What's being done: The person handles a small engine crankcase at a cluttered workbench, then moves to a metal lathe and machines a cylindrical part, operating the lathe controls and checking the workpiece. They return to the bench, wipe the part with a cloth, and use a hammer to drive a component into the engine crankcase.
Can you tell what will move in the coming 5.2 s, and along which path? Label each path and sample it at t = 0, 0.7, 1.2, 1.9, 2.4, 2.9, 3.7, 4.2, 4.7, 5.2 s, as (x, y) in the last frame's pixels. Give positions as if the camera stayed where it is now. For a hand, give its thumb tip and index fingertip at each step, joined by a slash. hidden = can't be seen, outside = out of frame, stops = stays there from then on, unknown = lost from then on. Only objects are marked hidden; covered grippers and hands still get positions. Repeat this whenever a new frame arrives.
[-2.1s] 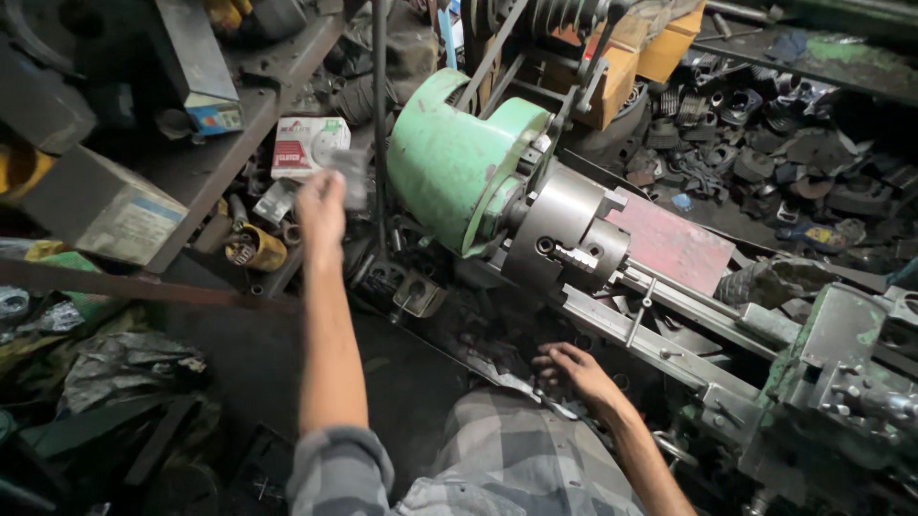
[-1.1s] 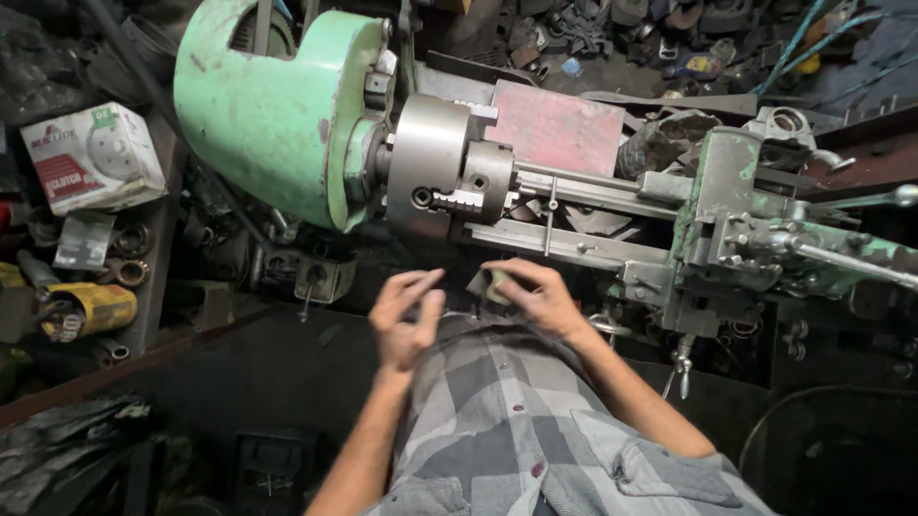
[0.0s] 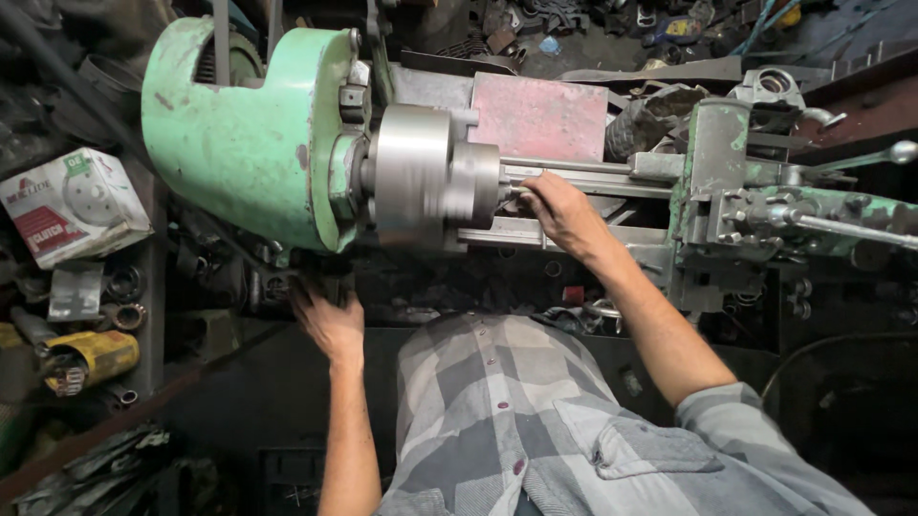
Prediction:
right hand: (526, 200)/(524, 186) (521, 201)/(519, 189) (522, 200)/(522, 189) (533, 199)/(531, 183) (524, 198)/(520, 190) (527, 199)/(522, 191) (531, 199)/(523, 183) (523, 199)/(517, 188) (535, 207)/(534, 202) (529, 199)/(523, 185)

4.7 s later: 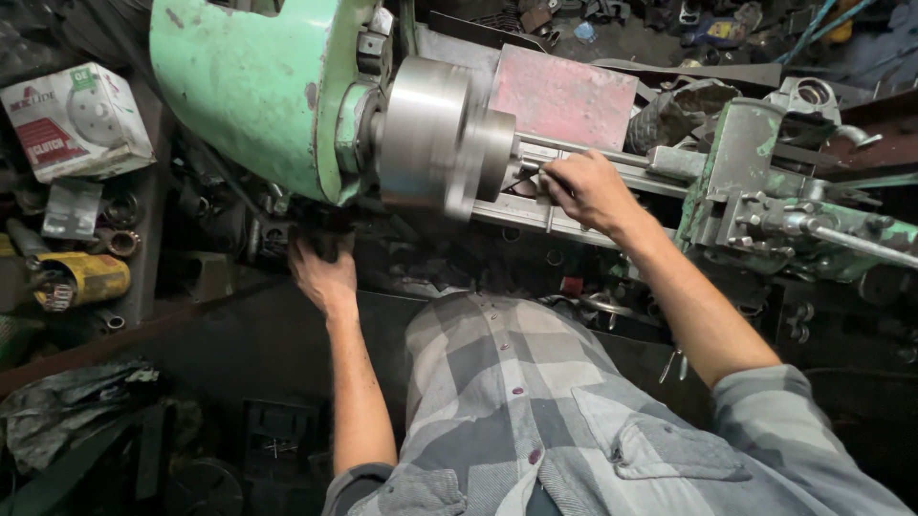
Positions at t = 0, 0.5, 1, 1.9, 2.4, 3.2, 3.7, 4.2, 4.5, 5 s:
dark sandpaper piece: (546, 179) (536, 175) (533, 171) (530, 174) (539, 172) (530, 172) (543, 171) (435, 288) (252, 217) (119, 182)
left hand: (346, 234)/(298, 228) (343, 238)/(298, 228) (350, 234)/(300, 231) (345, 234)/(300, 226) (347, 232)/(296, 229) (348, 238)/(295, 220) (351, 297)/(322, 287) (439, 300)/(429, 278) (249, 220)/(242, 216) (148, 167)/(156, 166)
right hand: (545, 186)/(545, 181) (539, 177)/(536, 161) (533, 177)/(532, 166) (534, 175)/(532, 163) (541, 174)/(539, 163) (532, 170)/(532, 159) (544, 169)/(549, 166) (451, 254)/(446, 274) (459, 258)/(459, 265) (489, 265)/(493, 267)

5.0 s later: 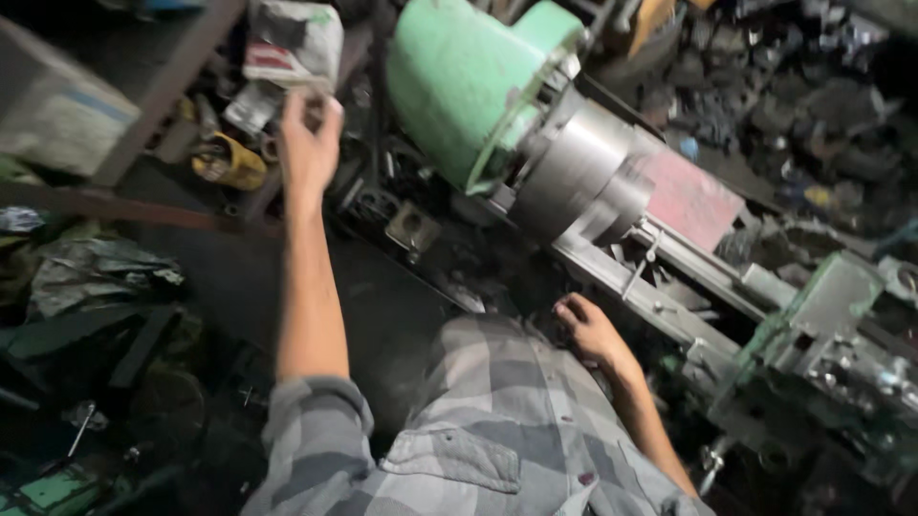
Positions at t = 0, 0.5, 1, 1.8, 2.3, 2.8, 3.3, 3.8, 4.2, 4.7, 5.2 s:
dark sandpaper piece: (314, 103) hidden hidden hidden hidden hidden hidden hidden (287, 45) stops
light grey emery cloth strip: hidden hidden hidden hidden hidden (516, 301) (538, 325) (545, 336) (560, 322) (658, 261) (646, 250)
left hand: (342, 101)/(345, 103) (468, 287)/(461, 264) (454, 285)/(451, 264) (500, 320)/(499, 312) (487, 254)/(471, 239) (501, 319)/(509, 316) (512, 352)/(517, 351) (536, 334)/(541, 334) (555, 334)/(562, 320) (435, 231)/(433, 220) (423, 222)/(407, 209)
right hand: (554, 307)/(554, 311) (563, 322)/(563, 320) (558, 343)/(556, 346) (568, 356)/(565, 354) (575, 368)/(573, 367) (580, 366)/(577, 365) (555, 332)/(546, 325) (560, 351)/(554, 334) (564, 323)/(561, 313) (658, 262)/(663, 246) (640, 254)/(645, 240)

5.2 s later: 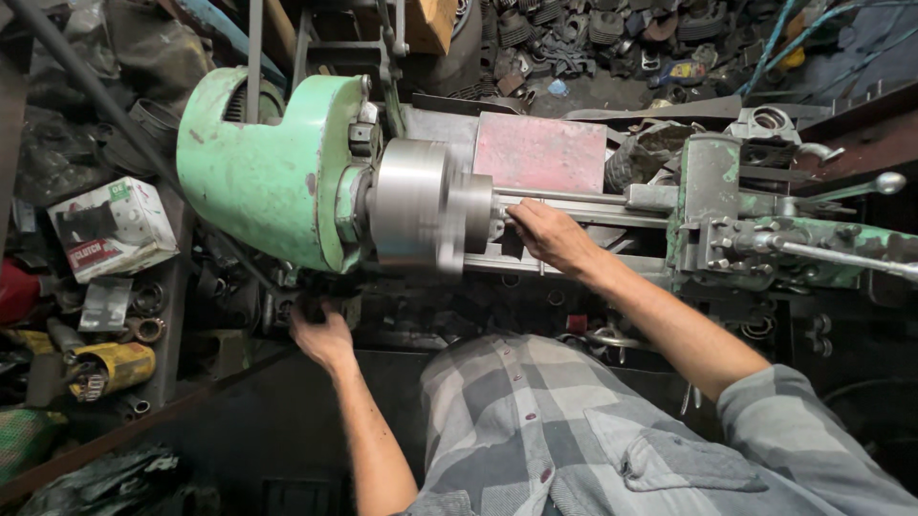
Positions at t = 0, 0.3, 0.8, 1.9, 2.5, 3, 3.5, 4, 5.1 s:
light grey emery cloth strip: (516, 221) (516, 229) (519, 229) (515, 227) (453, 320) hidden hidden hidden hidden
T-handle chuck key: (542, 264) (542, 264) (542, 264) (542, 264) (542, 264) (542, 264) (540, 220) (571, 202) (451, 228)
steel lathe chuck: (425, 205) (425, 205) (425, 205) (425, 205) (425, 205) (425, 205) (425, 205) (425, 205) (421, 185)
left hand: (325, 298)/(305, 295) (329, 296)/(300, 295) (331, 292)/(299, 296) (364, 294)/(296, 289) (307, 307)/(285, 306) (276, 303)/(264, 294) (287, 321)/(273, 306) (374, 252)/(375, 236) (398, 197)/(387, 186)
right hand: (513, 227)/(510, 213) (519, 227)/(513, 214) (517, 226)/(513, 213) (519, 221)/(517, 210) (446, 321)/(452, 312) (527, 246)/(552, 222) (537, 212)/(549, 203) (564, 212)/(566, 206) (472, 220)/(460, 199)

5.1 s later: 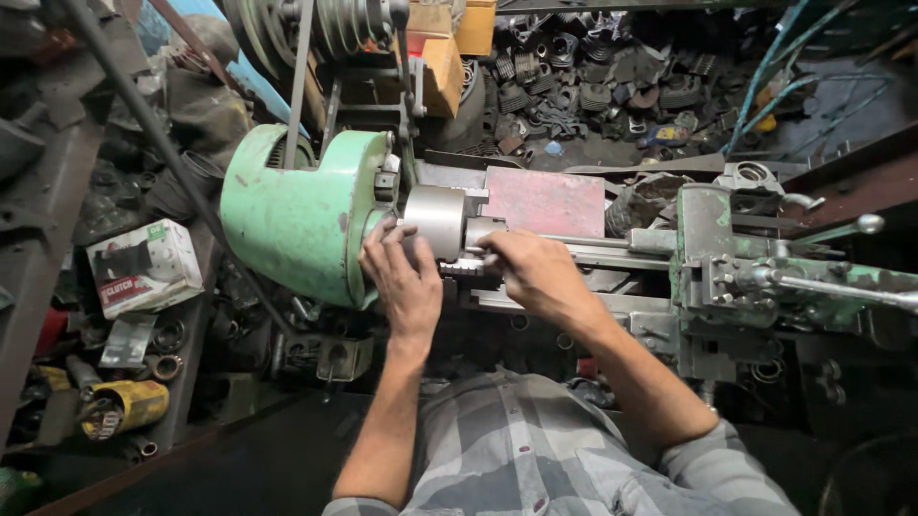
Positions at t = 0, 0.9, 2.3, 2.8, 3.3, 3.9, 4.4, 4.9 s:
T-handle chuck key: (491, 258) (517, 217) (517, 208) (567, 328) hidden hidden hidden hidden
small cylindrical metal part: hidden hidden (513, 245) (557, 284) (555, 325) (467, 392) outside outside
steel lathe chuck: (442, 229) (440, 232) (440, 245) (445, 249) (445, 249) (445, 249) hidden hidden
left hand: (423, 239)/(413, 229) (491, 245)/(477, 238) (493, 218)/(472, 242) (521, 351)/(520, 341) (492, 370)/(485, 349) (455, 422)/(454, 418) outside outside
right hand: (492, 260)/(481, 241) (589, 141)/(594, 133) (515, 249)/(511, 239) (561, 280)/(553, 281) (555, 318)/(550, 317) (478, 362)/(470, 360) outside outside

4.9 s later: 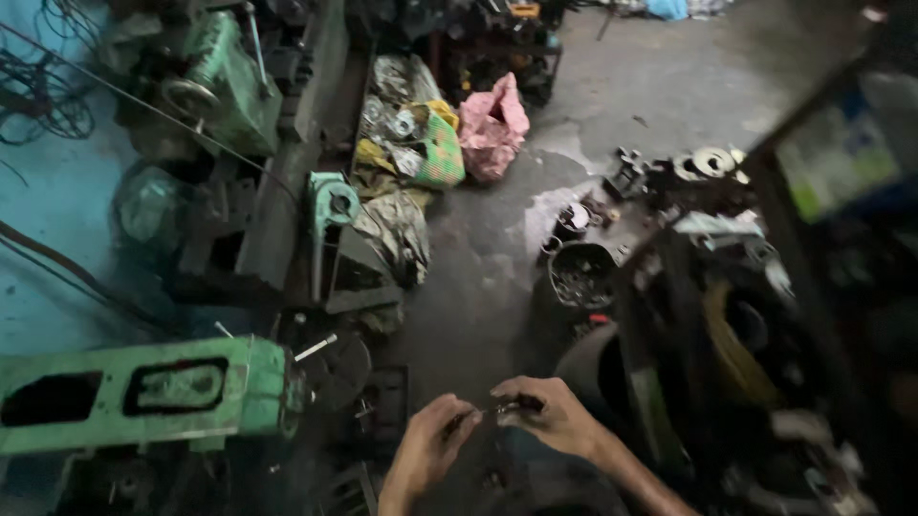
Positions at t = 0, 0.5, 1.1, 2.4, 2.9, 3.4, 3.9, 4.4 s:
small cylindrical metal part: (495, 410) (463, 188) (476, 62) outside outside outside outside outside
left hand: (476, 415)/(471, 411) (451, 194)/(448, 184) (467, 75)/(464, 80) outside outside outside outside outside
right hand: (500, 413)/(498, 394) (475, 192)/(487, 189) (481, 43)/(484, 46) outside outside outside outside outside

